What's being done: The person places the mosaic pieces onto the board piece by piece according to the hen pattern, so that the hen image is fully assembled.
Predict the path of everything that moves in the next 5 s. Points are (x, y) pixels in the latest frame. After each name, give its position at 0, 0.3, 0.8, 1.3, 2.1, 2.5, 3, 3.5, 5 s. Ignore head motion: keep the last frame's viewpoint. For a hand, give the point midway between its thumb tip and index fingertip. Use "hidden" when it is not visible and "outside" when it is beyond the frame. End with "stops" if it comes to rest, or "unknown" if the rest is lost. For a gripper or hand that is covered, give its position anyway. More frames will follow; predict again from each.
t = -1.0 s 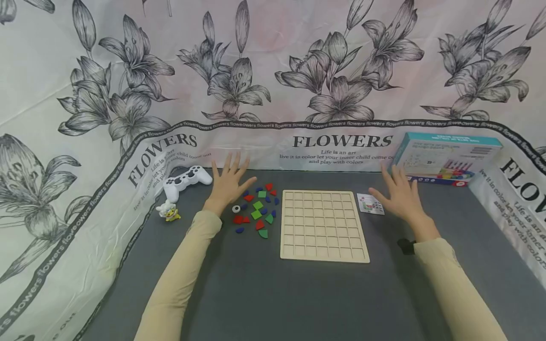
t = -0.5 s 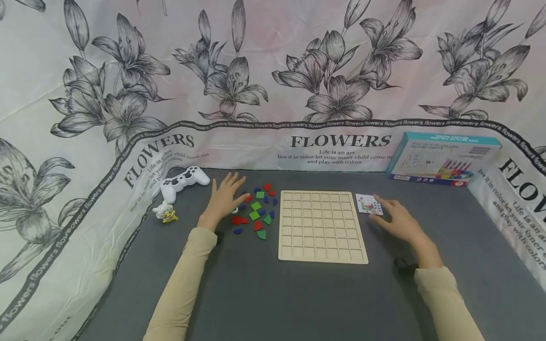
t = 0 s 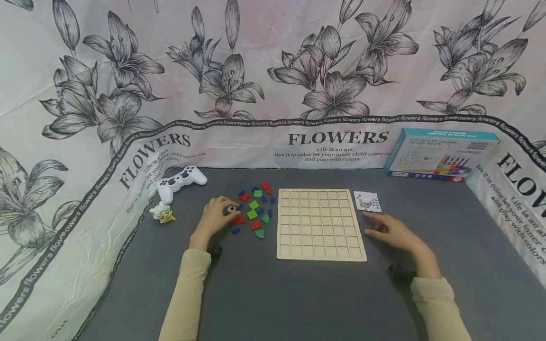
red triangle mosaic piece: (242, 221) (242, 221) (242, 221) (242, 220) (248, 216) (265, 215) (280, 209) (286, 207) (287, 210)
left hand: (245, 209) (244, 216) (246, 220) (249, 219) (257, 217) (273, 216) (287, 211) (294, 209) (262, 206)
right hand: (367, 221) (363, 224) (362, 229) stops

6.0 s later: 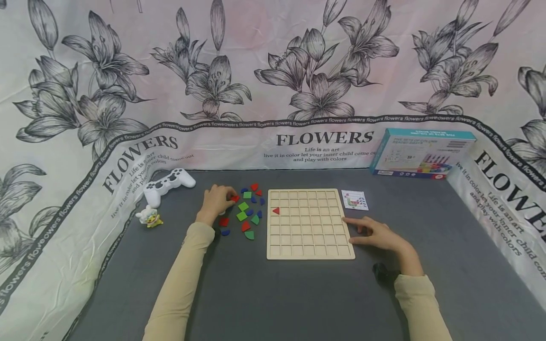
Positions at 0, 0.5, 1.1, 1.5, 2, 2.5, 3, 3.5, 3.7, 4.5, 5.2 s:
red quarter-circle mosaic piece: (235, 198) (236, 197) (250, 196) (263, 198) (277, 200) (283, 201) stops
left hand: (241, 199) (242, 198) (258, 196) (271, 199) (284, 200) (289, 200) (290, 201) (278, 200) (268, 200) (230, 209) (230, 208)

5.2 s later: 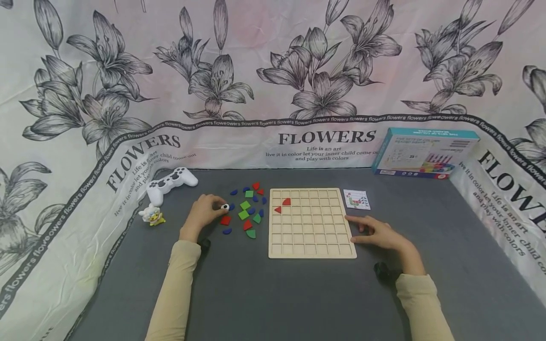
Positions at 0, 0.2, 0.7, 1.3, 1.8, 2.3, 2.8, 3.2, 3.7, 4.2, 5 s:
white round eye piece: (225, 207) (230, 206) (256, 206) (276, 209) (279, 209) (279, 210) (282, 209) stops
left hand: (232, 207) (238, 206) (262, 206) (283, 210) (287, 210) (285, 210) (288, 209) (290, 210) (291, 210) (271, 204) (251, 203)

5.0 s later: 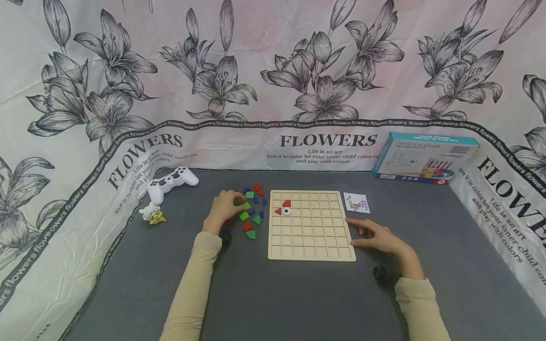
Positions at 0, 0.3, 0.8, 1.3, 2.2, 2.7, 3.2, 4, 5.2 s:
light green square mosaic piece: (247, 206) (247, 206) (246, 206) (247, 203) (265, 212) (282, 217) (287, 220) stops
left hand: (252, 203) (251, 204) (252, 204) (253, 203) (273, 211) (289, 217) (294, 220) (285, 217) (251, 214)

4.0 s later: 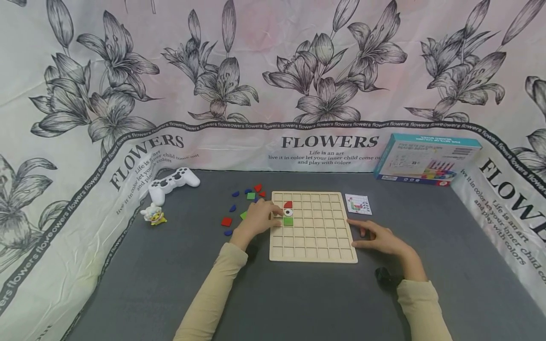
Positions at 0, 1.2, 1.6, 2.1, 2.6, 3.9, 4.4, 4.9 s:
light green square mosaic piece: (243, 216) (246, 216) (247, 213) (262, 218) (282, 228) (289, 232) stops
left hand: (287, 218) (252, 215) (254, 213) (268, 217) (288, 226) (294, 231) (291, 228) (276, 214)

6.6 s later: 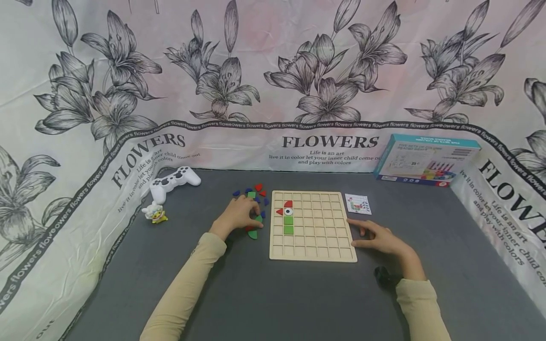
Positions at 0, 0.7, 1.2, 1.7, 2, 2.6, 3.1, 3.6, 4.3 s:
dark green quarter-circle mosaic piece: (258, 219) (259, 222) (275, 232) (283, 237) (284, 240) (289, 240) stops
left hand: (265, 221) (263, 223) (279, 233) (288, 237) (289, 238) (291, 235) (275, 231) (260, 227) (255, 203)

